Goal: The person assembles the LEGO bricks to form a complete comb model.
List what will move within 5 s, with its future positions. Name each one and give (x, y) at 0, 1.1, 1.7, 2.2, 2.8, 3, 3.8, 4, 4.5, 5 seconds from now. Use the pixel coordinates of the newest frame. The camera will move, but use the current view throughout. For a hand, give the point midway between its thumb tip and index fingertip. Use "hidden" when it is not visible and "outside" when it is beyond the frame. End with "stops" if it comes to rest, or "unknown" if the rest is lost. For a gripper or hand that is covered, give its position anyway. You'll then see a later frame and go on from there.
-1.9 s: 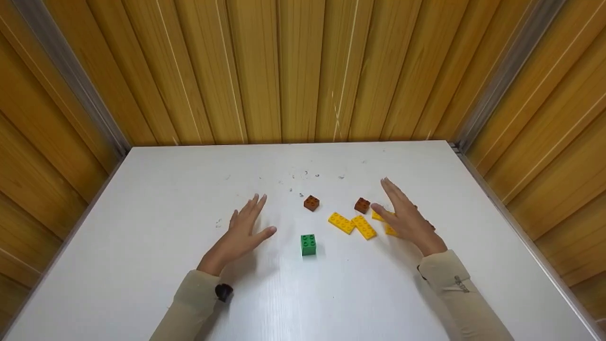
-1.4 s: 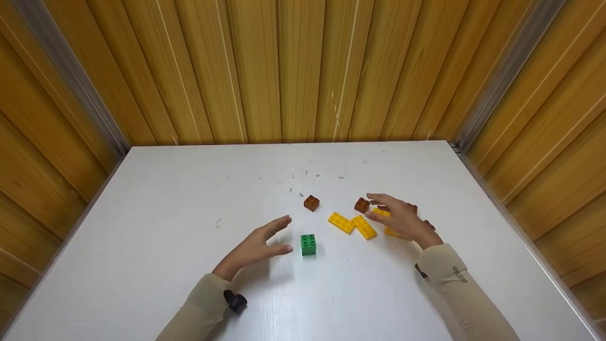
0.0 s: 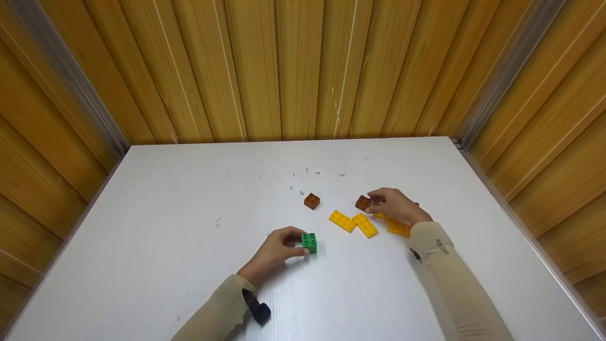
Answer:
brown square LEGO brick: (363, 203) (363, 203) (363, 204) (358, 205) (344, 214) (337, 218) (317, 228) (314, 231) (310, 234) (310, 236)
right hand: (372, 205) (367, 205) (366, 206) (361, 208) (347, 218) (341, 222) (322, 236) (320, 238) (315, 241) (314, 243)

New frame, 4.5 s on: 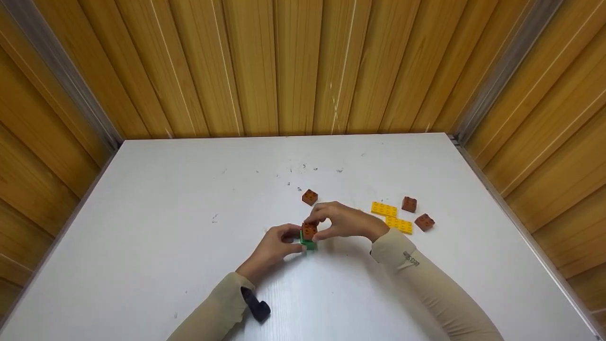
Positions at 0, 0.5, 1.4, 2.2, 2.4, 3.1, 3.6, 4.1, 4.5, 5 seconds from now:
right hand: (314, 238) (313, 239) (313, 239) (314, 241) (314, 240) (314, 240) (313, 240) (324, 230) (338, 221) (346, 218)

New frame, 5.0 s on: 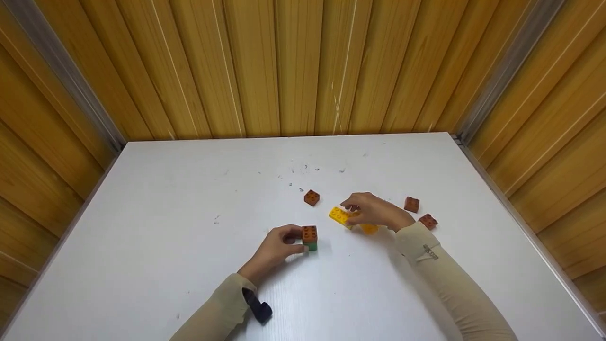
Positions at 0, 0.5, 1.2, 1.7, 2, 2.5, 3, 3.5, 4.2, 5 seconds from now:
yellow rectangular LEGO plate: (342, 218) (341, 217) (341, 217) (340, 217) (340, 218) (339, 218) (336, 218) (334, 218) (324, 220) (317, 228)
right hand: (348, 219) (348, 220) (345, 222) (343, 222) (343, 223) (342, 223) (341, 222) (338, 223) (329, 225) (322, 233)

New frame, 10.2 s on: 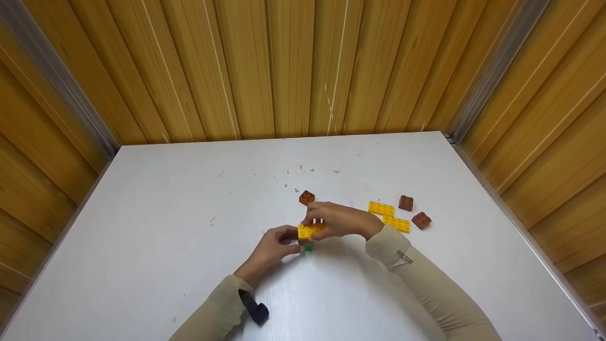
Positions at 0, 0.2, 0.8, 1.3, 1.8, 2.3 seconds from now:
right hand: (312, 237) (312, 237) (311, 236) (313, 220) (315, 206) (316, 198)

